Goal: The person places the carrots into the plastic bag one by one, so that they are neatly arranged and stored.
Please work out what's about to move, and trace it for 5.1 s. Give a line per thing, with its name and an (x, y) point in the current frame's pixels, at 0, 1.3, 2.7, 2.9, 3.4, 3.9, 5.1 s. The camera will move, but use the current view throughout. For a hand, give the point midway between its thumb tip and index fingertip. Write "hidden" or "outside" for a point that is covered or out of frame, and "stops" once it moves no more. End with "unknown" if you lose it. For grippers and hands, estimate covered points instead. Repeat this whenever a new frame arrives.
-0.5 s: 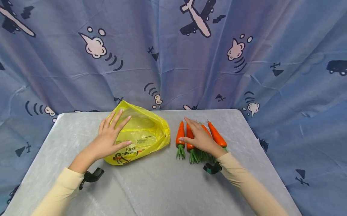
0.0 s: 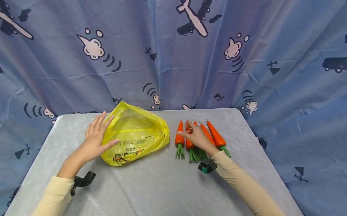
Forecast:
orange toy carrot with green top: (179, 137) (178, 137) (173, 136) (173, 136) (174, 135) (175, 131) (164, 123)
left hand: (122, 129) (112, 134) stops
right hand: (188, 126) (184, 131) (179, 132) (179, 132) (180, 131) (181, 128) (170, 120)

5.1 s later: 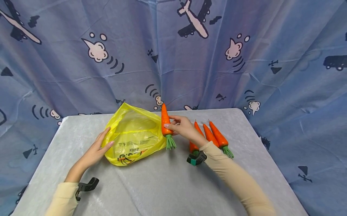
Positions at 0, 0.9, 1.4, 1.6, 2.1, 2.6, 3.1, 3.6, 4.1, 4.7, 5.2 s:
orange toy carrot with green top: (166, 123) (141, 129) (135, 133) (133, 133) (128, 133) (124, 136) (123, 137) stops
right hand: (171, 120) (147, 127) (140, 131) (138, 131) (133, 132) (129, 134) (128, 135) (128, 136) (129, 136) stops

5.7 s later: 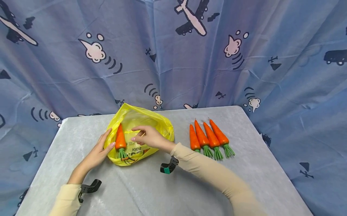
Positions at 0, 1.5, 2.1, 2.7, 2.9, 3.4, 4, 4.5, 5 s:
orange toy carrot with green top: (194, 140) (194, 140) (194, 141) (191, 140) (189, 140) (179, 139) stops
right hand: (138, 135) (194, 142) (201, 138) (197, 136) (195, 136) (187, 138) stops

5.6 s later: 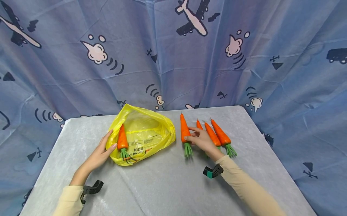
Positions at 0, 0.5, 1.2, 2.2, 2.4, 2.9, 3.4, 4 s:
orange toy carrot with green top: (185, 132) (183, 127) (171, 120) (146, 130) (142, 133) (138, 135) (135, 129) (134, 131)
right hand: (192, 132) (190, 127) (178, 122) (153, 131) (150, 134) (145, 135) (141, 130) (140, 131)

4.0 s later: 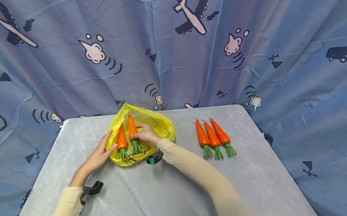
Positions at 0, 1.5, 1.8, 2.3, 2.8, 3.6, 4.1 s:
orange toy carrot with green top: (133, 131) (130, 137) stops
right hand: (139, 131) (137, 138) (137, 138) (137, 137) (138, 135) (148, 136) (170, 146)

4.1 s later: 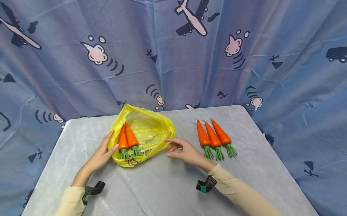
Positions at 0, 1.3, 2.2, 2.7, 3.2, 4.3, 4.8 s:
orange toy carrot with green top: (203, 137) (203, 137) (196, 138) (194, 139) (194, 139) (193, 140) (190, 141)
right hand: (171, 147) (209, 132) (202, 135) (199, 136) (199, 137) (198, 138) (195, 139)

